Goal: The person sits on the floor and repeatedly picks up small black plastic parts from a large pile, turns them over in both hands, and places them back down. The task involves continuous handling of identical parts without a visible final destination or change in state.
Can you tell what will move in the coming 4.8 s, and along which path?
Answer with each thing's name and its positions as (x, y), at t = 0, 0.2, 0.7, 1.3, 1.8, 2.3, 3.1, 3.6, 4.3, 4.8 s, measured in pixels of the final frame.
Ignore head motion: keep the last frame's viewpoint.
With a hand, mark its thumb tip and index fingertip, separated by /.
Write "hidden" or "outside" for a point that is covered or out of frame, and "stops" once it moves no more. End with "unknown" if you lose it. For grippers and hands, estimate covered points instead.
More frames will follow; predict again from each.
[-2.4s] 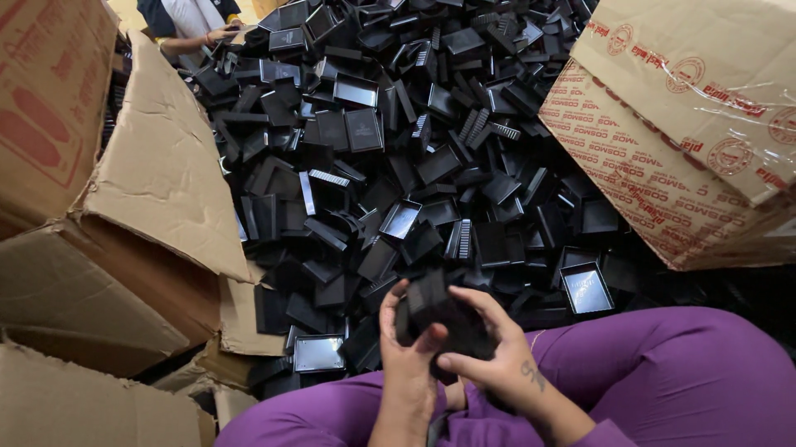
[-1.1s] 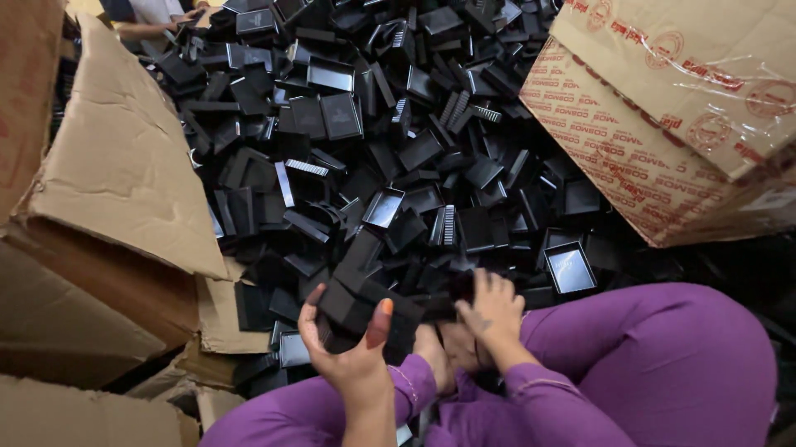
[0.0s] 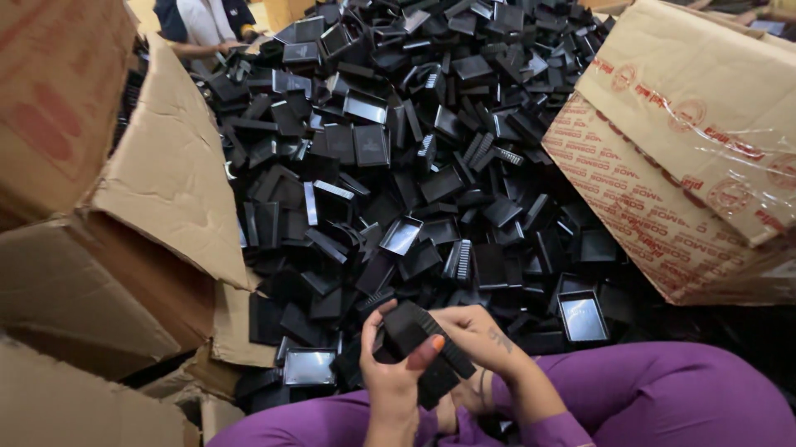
stack of black plastic trays: (417, 350) (413, 345) (417, 350) (422, 350) (426, 346) (396, 341) (391, 347) (402, 352) stops
black ribbed plastic tray: hidden hidden (467, 285) (441, 339) (450, 341) (467, 324) (478, 324) outside hidden hidden
left hand: (439, 339)/(396, 302) (427, 337)/(388, 301) (416, 325)/(387, 309) (440, 337)/(401, 307) (449, 370)/(411, 304) (421, 334)/(378, 298) (396, 327)/(358, 308) (359, 315)/(392, 317) (379, 320)/(386, 321) (383, 317)/(387, 321)
right hand: (433, 323)/(419, 317) (427, 303)/(435, 273) (488, 281)/(477, 271) (457, 345)/(441, 307) (467, 389)/(461, 293) (465, 360)/(466, 307) (498, 331)/(506, 300) (742, 108)/(774, 90) (425, 347)/(420, 330) (430, 329)/(418, 303)

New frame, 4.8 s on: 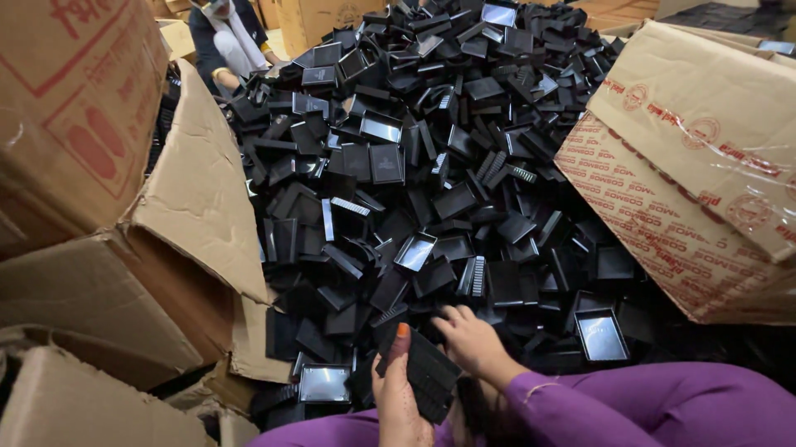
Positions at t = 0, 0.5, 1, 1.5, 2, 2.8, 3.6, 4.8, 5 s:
stack of black plastic trays: (423, 372) (420, 371) (424, 378) (432, 370) (469, 381) (439, 363) (456, 361) (465, 393) (464, 396)
black ribbed plastic tray: hidden hidden (446, 331) (502, 396) (504, 394) (470, 367) (475, 352) (500, 403) (502, 413)
left hand: (401, 332)/(404, 337) (400, 331)/(400, 336) (395, 333)/(406, 330) (443, 362)/(428, 317) (479, 373)/(464, 330) (430, 347)/(411, 329) (476, 363)/(441, 327) (449, 361)/(466, 352) (445, 361)/(451, 351)
right hand: (445, 346)/(432, 319) (438, 326)/(434, 318) (479, 362)/(462, 320) (499, 390)/(505, 386) (530, 411)/(486, 357) (476, 368)/(462, 312) (485, 346)/(470, 305) (485, 397)/(482, 360) (483, 391)/(484, 380)

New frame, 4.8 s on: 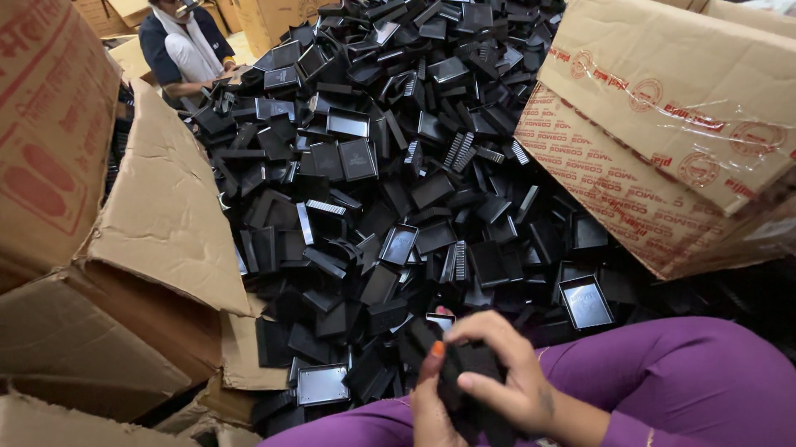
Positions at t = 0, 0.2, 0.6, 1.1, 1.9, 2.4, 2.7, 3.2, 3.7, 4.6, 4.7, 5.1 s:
stack of black plastic trays: (450, 379) (450, 381) (447, 378) (491, 370) (448, 354) (448, 356) (452, 358) (451, 346) (473, 358) (400, 371) (407, 370) (434, 379)
black ribbed plastic tray: (480, 385) (485, 394) (492, 400) (521, 370) (463, 335) (471, 352) (492, 352) (476, 340) (496, 333) hidden hidden hidden
left hand: (434, 349)/(452, 337) (430, 349)/(437, 339) (436, 345)/(425, 335) (503, 397)/(491, 343) (473, 366)/(436, 322) (478, 382)/(454, 330) (470, 389)/(453, 327) (478, 378)/(445, 326) (515, 388)/(436, 333) (394, 349)/(412, 341) (397, 352)/(414, 342) (394, 359)/(425, 344)
right hand: (465, 381)/(460, 345) (464, 375)/(466, 364) (484, 349)/(483, 367) (533, 326)/(504, 331) (464, 350)/(450, 291) (483, 362)/(456, 302) (498, 345)/(468, 295) (485, 357)/(464, 291) (522, 300)/(479, 316) (745, 96)/(728, 96) (787, 54)/(771, 59) (486, 255)/(505, 250)

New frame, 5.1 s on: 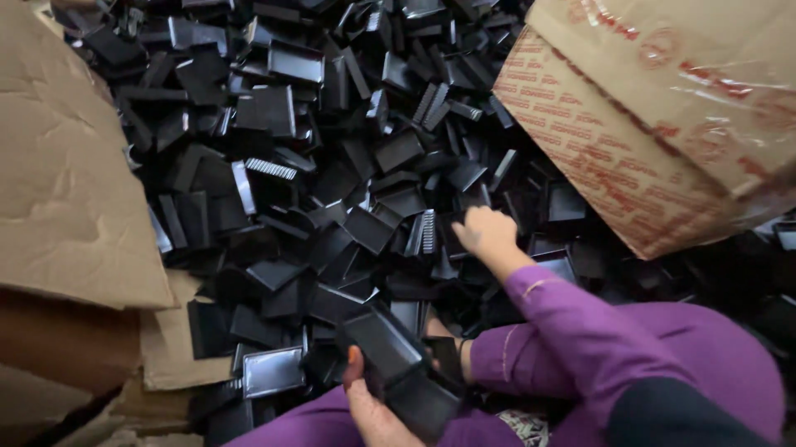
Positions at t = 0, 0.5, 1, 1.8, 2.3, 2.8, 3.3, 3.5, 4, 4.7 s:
stack of black plastic trays: (400, 370) (382, 364) (407, 363) (416, 360) (419, 359) (359, 368) (382, 372) (390, 376) (394, 368) (394, 353)
black plastic case: hidden hidden hidden (399, 318) (415, 318) (484, 228) outside hidden hidden hidden
black plastic tray: hidden hidden hidden hidden hidden hidden hidden hidden (375, 282) (396, 310)
left hand: (355, 351)/(390, 331) (373, 356)/(376, 334) (395, 351)/(393, 333) (404, 336)/(399, 317) (434, 341)/(397, 300) (325, 341)/(339, 329) (338, 339)/(380, 334) (347, 338)/(382, 341) (352, 330)/(367, 317) (383, 329)/(355, 297)
right hand: (456, 225)/(475, 219) (468, 274)/(461, 257) (463, 248)/(458, 207) (431, 332)/(393, 296) (457, 364)/(416, 292) (496, 260)/(493, 223) (472, 180)/(468, 173) (435, 256)/(439, 220) (408, 281)/(403, 271) (425, 338)/(412, 307)

